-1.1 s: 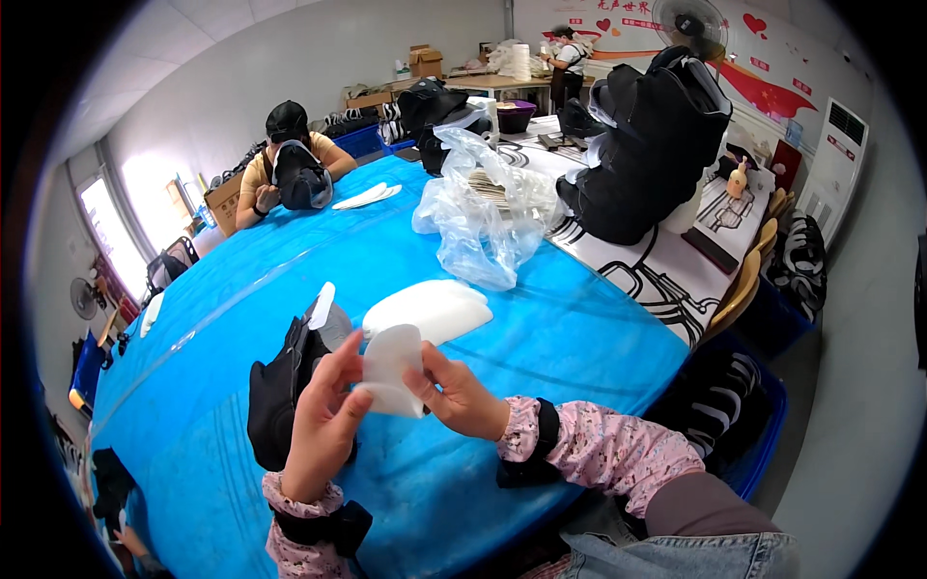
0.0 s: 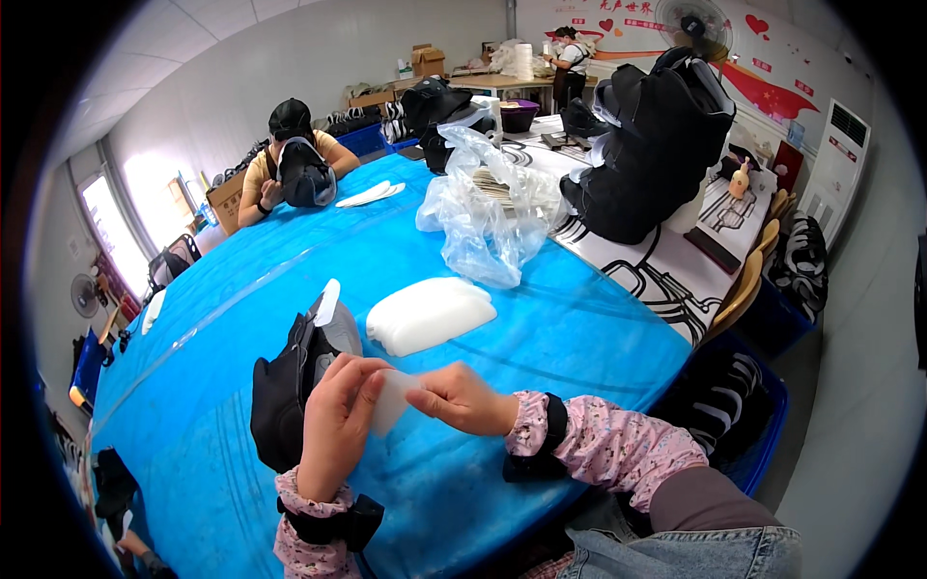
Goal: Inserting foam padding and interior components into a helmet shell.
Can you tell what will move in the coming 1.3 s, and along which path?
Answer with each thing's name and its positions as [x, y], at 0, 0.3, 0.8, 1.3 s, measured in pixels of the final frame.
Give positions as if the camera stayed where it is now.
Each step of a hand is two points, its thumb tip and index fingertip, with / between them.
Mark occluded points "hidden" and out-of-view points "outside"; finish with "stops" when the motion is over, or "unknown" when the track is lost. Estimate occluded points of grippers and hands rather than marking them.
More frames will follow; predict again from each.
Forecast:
thin white foam pad: [388, 401] [393, 405] [391, 422] [326, 401]
left hand: [382, 373]/[388, 369] [387, 377]/[389, 375] [385, 376]/[367, 395] [294, 373]/[314, 355]
right hand: [407, 396]/[410, 404] [410, 396]/[416, 405] [407, 418]/[439, 419] [350, 368]/[375, 357]

